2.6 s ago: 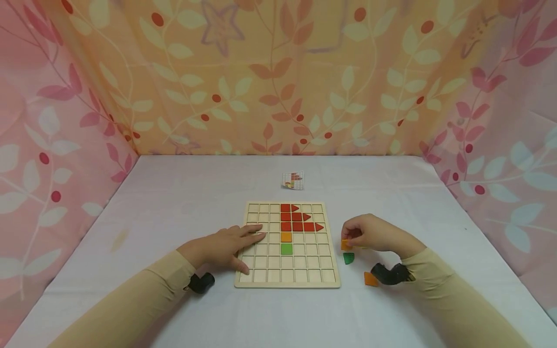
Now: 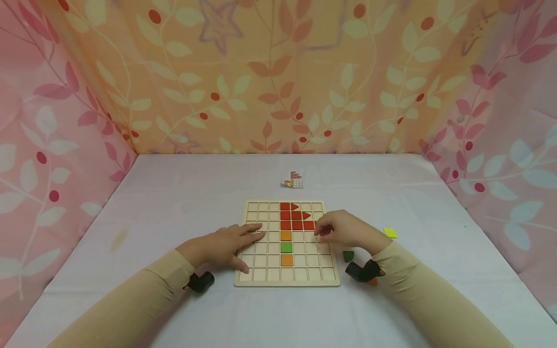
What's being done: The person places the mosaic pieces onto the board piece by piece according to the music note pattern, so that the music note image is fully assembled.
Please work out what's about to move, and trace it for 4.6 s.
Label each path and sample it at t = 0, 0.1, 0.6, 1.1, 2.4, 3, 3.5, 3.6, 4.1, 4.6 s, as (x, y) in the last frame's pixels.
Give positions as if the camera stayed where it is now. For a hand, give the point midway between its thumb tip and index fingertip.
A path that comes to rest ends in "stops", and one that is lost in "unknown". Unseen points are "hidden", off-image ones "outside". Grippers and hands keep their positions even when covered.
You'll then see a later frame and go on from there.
red quarter-circle tile: (373, 233) (373, 233) (373, 233) (373, 231) (310, 247) (288, 272) stops
right hand: (318, 240) (329, 235) (370, 232) (373, 237) (310, 250) (287, 270) (286, 274) (285, 274) (300, 257) (354, 229)

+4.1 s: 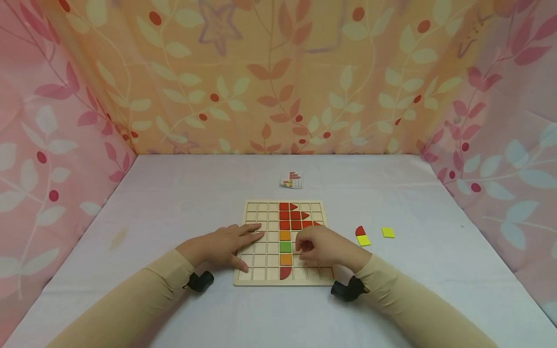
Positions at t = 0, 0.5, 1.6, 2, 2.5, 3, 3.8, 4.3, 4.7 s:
red quarter-circle tile: (360, 231) (360, 231) (362, 231) (359, 231) (310, 225) (271, 241) (262, 246) stops
right hand: (299, 257) (353, 229) (361, 233) (360, 235) (312, 227) (272, 238) (262, 243) (265, 242) (287, 223)

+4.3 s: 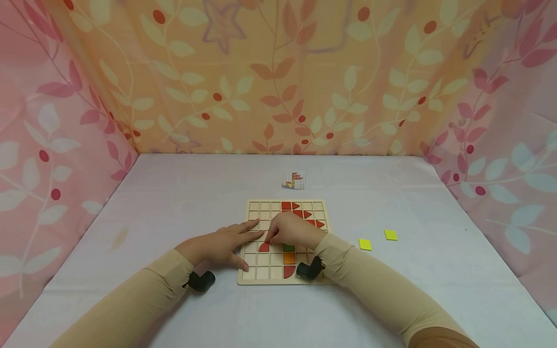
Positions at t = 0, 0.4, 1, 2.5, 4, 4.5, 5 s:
red quarter-circle tile: (383, 273) (383, 273) (383, 273) (376, 262) (280, 243) (275, 246) (276, 248)
right hand: (267, 243) (290, 225) (353, 230) (372, 264) (278, 242) (272, 244) (273, 247)

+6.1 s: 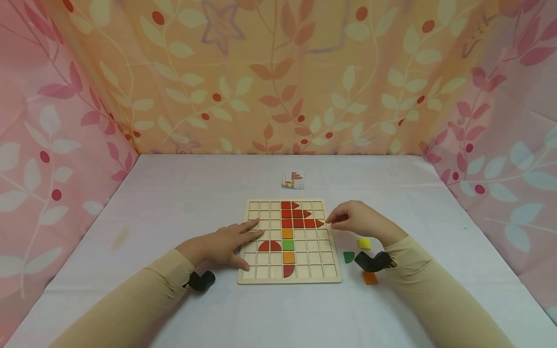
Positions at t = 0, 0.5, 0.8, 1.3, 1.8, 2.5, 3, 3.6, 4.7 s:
yellow square tile: (365, 244) (365, 244) (364, 243) (359, 244) (310, 238) (275, 254) stops
right hand: (329, 228) (359, 239) (363, 247) (356, 243) (306, 239) (275, 254) (274, 257) (276, 257) (363, 215)

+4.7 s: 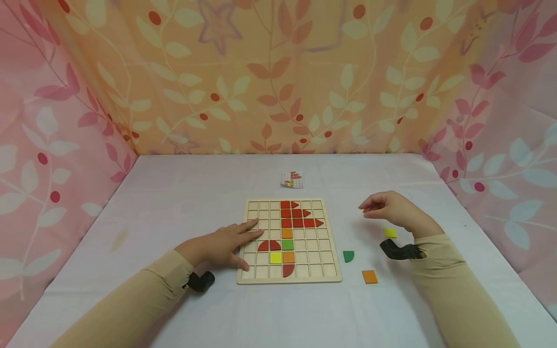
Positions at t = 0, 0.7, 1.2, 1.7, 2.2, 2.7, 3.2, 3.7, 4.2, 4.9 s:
yellow square tile: (390, 233) (390, 233) (390, 234) (373, 232) (331, 235) (291, 249) (276, 264) (276, 272) stops
right hand: (362, 213) (389, 228) (389, 237) (372, 231) (329, 234) (292, 249) (277, 263) (276, 271) (277, 270) (301, 247)

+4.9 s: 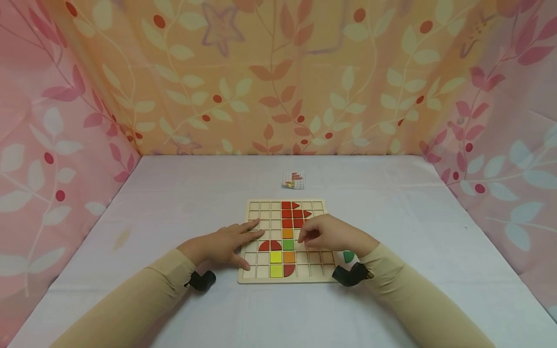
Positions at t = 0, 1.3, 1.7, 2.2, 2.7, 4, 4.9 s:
orange square tile: (370, 277) (370, 277) (370, 278) (337, 251) (288, 241) (263, 258) (263, 257)
right hand: (302, 247) (370, 273) (374, 278) (337, 250) (288, 242) (261, 257) (267, 254)

